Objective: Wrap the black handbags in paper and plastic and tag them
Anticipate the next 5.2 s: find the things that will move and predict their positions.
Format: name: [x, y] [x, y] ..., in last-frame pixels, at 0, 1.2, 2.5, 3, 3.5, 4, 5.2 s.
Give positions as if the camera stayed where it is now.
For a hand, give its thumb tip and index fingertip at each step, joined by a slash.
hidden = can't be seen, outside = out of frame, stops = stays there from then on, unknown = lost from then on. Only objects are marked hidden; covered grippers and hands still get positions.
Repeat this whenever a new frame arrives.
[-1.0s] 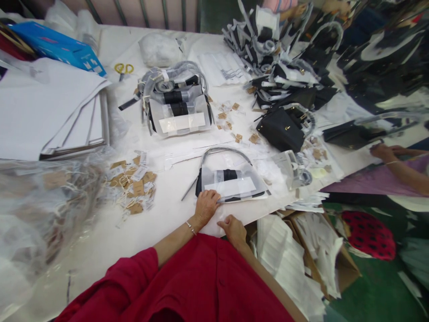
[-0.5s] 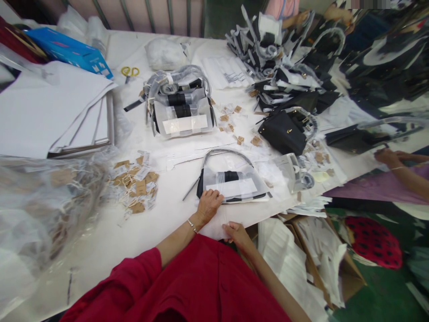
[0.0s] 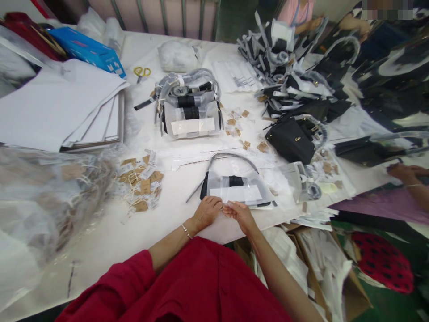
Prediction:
left hand: [222, 210]/[223, 207] [223, 201]/[220, 204] [219, 201]/[220, 199] [225, 215]/[229, 205] [224, 217]/[229, 204] [222, 213]/[227, 201] [220, 216]/[227, 202]
right hand: [228, 202]/[226, 206] [225, 195]/[224, 198] [223, 193]/[225, 194] [224, 193]/[225, 194] [250, 183]/[248, 182] [333, 199]/[327, 199] [311, 190]/[308, 191]

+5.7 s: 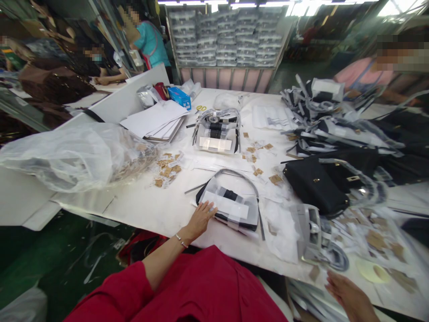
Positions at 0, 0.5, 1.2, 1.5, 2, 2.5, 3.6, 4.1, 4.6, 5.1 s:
hang tag with string: hidden hidden hidden hidden hidden hidden hidden hidden [149, 166] [173, 183]
left hand: [204, 217]/[217, 209] [207, 216]/[218, 209] [209, 216]/[218, 208] [208, 216]/[217, 209] [208, 215]/[217, 208] [207, 214]/[216, 208] [163, 184]/[161, 184] unknown
right hand: [330, 268]/[331, 275] [257, 229]/[262, 236] [215, 203]/[218, 195] [220, 194]/[222, 185] [225, 203]/[229, 188] [228, 214]/[230, 200] [214, 239]/[203, 228] unknown

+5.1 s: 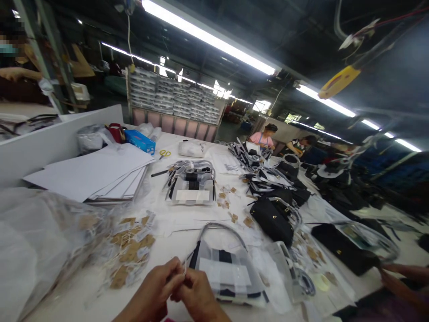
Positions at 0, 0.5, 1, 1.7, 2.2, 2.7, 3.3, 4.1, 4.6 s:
hang tag with string: [184, 273] [182, 275] [184, 281] [184, 283] [191, 280] [202, 273] [197, 239] [202, 241] [201, 242]
left hand: [184, 274]/[179, 282] [185, 277]/[181, 283] [178, 280]/[182, 280] [188, 273]/[183, 280] [194, 281]/[194, 301] [200, 270]/[201, 298] [196, 235]/[198, 241] [199, 242]/[201, 244] [198, 239]/[197, 242]
right hand: [171, 284]/[170, 290] [179, 276]/[181, 281] [183, 281]/[184, 285] [184, 284]/[183, 295] [202, 270]/[196, 280] [215, 250]/[211, 254] [224, 235]/[224, 240] [206, 244]/[206, 245] [210, 247]/[205, 249]

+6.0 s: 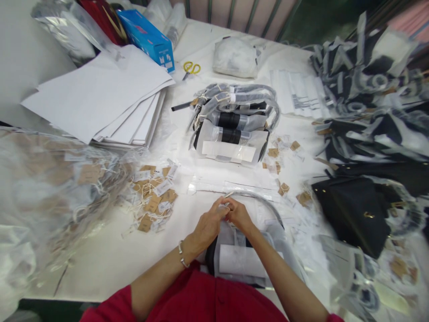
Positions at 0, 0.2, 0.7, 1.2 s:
hang tag with string: [224, 207] [219, 211] [211, 209] [203, 210]
left hand: [221, 216]/[230, 209] [221, 212]/[220, 203] [212, 208]/[208, 212] [201, 210]/[199, 214]

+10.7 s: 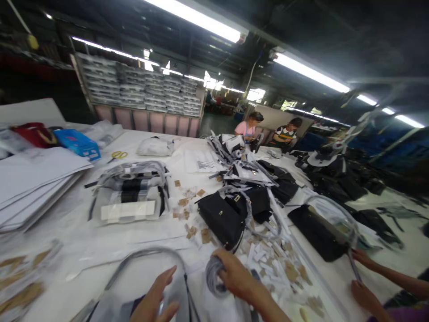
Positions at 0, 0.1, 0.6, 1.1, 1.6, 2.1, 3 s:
black handbag wrapped in paper and plastic: [144, 300] [144, 300] [144, 300] [144, 300] [144, 300] outside outside
coiled plastic-wrapped strap: [217, 276] [179, 305] [126, 319] [138, 270] [127, 287] [123, 287] [115, 295]
left hand: [172, 300]/[176, 268] outside/[171, 279] outside [134, 257]/[140, 250] [124, 280]/[130, 269] [121, 278]/[123, 278] [114, 283]/[118, 282]
right hand: [225, 273]/[214, 260] [190, 312]/[174, 296] [141, 302]/[142, 289] [147, 258]/[146, 256] [134, 272]/[131, 269] [148, 271]/[147, 262] [189, 275]/[185, 277]

